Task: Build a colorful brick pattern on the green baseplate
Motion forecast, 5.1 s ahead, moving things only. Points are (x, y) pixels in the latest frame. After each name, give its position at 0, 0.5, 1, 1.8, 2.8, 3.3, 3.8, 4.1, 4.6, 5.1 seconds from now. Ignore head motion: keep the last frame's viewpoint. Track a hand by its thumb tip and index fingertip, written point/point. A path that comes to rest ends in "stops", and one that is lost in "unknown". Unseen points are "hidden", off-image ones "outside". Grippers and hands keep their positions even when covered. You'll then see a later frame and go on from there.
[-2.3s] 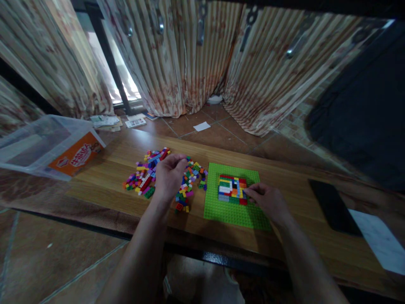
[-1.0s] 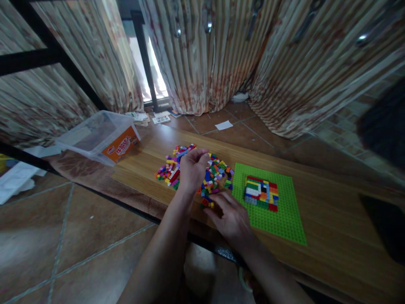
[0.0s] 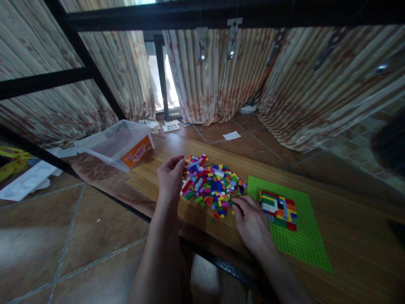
small purple brick: hidden hidden hidden (241, 188) (260, 199) (269, 204) (297, 215) stops
left hand: (187, 160)/(186, 158) (155, 159)/(152, 159) (154, 159)/(152, 158) (242, 183)/(240, 193) (249, 184)/(243, 190) (269, 202)/(266, 201) (263, 205)/(263, 204) (266, 207)/(266, 207) stops
right hand: (235, 205)/(229, 201) (220, 192)/(215, 190) (185, 171)/(186, 170) (240, 191)/(237, 184) (238, 201)/(231, 197) (270, 206)/(263, 203) (300, 219)/(297, 218) (296, 217)/(295, 216) (293, 214)/(293, 215) (292, 214)/(292, 215)

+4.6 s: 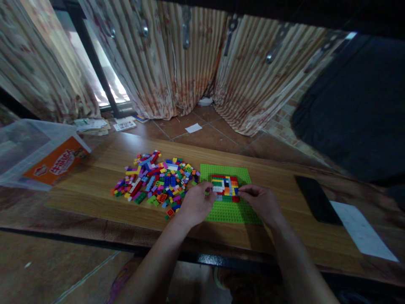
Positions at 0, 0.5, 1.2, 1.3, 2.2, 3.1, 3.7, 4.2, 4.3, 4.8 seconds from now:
small yellow brick: (189, 202) (189, 202) (189, 202) (189, 202) (188, 204) (237, 195) stops
left hand: (215, 192)/(217, 191) (216, 193)/(217, 192) (195, 173)/(197, 170) (185, 165)/(186, 162) (168, 161)/(167, 159) (174, 163)/(173, 161) stops
right hand: (237, 191)/(238, 191) (237, 191)/(237, 192) (247, 178)/(248, 179) (238, 181)/(237, 182) (190, 204)/(188, 207) (238, 196)/(238, 197) (240, 195)/(242, 194) (235, 189)/(240, 193) stops

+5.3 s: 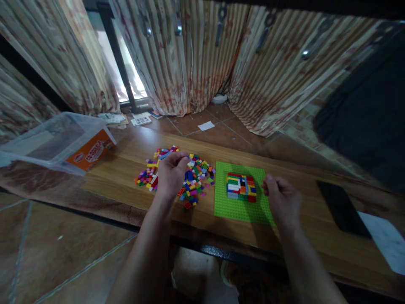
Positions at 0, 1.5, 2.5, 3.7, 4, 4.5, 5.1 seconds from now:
orange square brick: (187, 204) (196, 199) (265, 186) (255, 197) stops
right hand: (268, 176)/(263, 186) (191, 202)/(189, 197) (266, 185)/(262, 183) (253, 194)/(256, 196) (252, 194)/(256, 198) (271, 181)/(269, 190) (211, 205)/(203, 206)

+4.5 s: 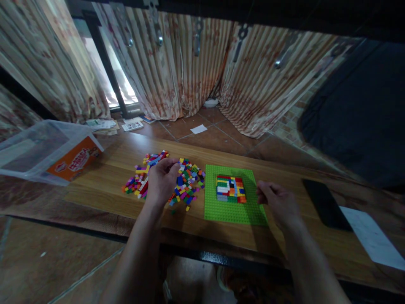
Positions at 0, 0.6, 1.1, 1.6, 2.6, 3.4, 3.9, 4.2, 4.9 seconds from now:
small green brick: hidden hidden hidden hidden hidden (199, 198) (210, 190) (217, 187) (239, 198)
left hand: (180, 166)/(181, 162) (178, 165)/(179, 162) (176, 165)/(176, 162) (176, 164)/(176, 161) (175, 165)/(176, 163) (177, 168)/(179, 164) (199, 182)/(204, 179) (217, 191)/(223, 185) (236, 203)/(242, 197)
right hand: (257, 182)/(256, 191) (200, 210)/(192, 210) (199, 201)/(194, 199) (193, 196)/(190, 192) (201, 198)/(195, 195) (202, 202)/(199, 200) (211, 189)/(208, 193) (218, 186)/(217, 193) (255, 176)/(253, 185)

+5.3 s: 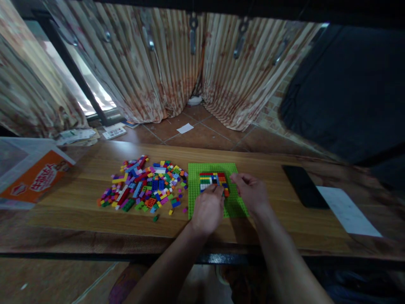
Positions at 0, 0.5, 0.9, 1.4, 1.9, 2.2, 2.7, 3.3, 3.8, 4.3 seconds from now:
left hand: (221, 198)/(225, 192) (221, 198)/(225, 189) (216, 197)/(220, 182) (193, 183)/(195, 170) (177, 180)/(178, 168) (163, 177)/(163, 167) (158, 177)/(158, 168) (160, 179)/(163, 172) (183, 186)/(185, 189) (191, 186)/(191, 188)
right hand: (231, 173)/(232, 182) (228, 179)/(228, 183) (220, 190)/(226, 188) (220, 191)/(226, 189) (220, 192)/(226, 190) (225, 181)/(228, 183) (176, 209)/(169, 210) (177, 200)/(171, 199) (185, 186)/(184, 184) (187, 187)/(190, 184)

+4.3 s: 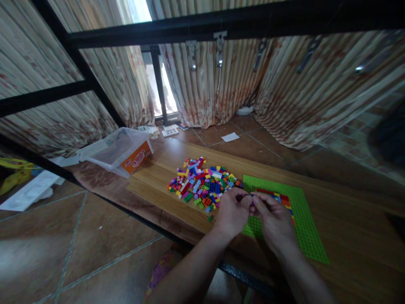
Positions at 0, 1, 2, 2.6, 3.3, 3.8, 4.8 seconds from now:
small blue brick: (252, 195) (249, 202) (258, 210) (270, 213) (285, 215) stops
small blue brick: hidden hidden hidden hidden (271, 204) (273, 207) (278, 210)
left hand: (252, 197)/(253, 199) (221, 196)/(227, 199) (211, 170)/(215, 171) (228, 168)/(229, 165) (276, 211)/(270, 203) (274, 214)/(277, 208) (279, 216)/(284, 213)
right hand: (252, 197)/(251, 195) (251, 201)/(249, 194) (259, 212)/(253, 204) (270, 223)/(264, 208) (285, 220)/(279, 209) (284, 220)/(277, 206) (289, 219)/(279, 212)

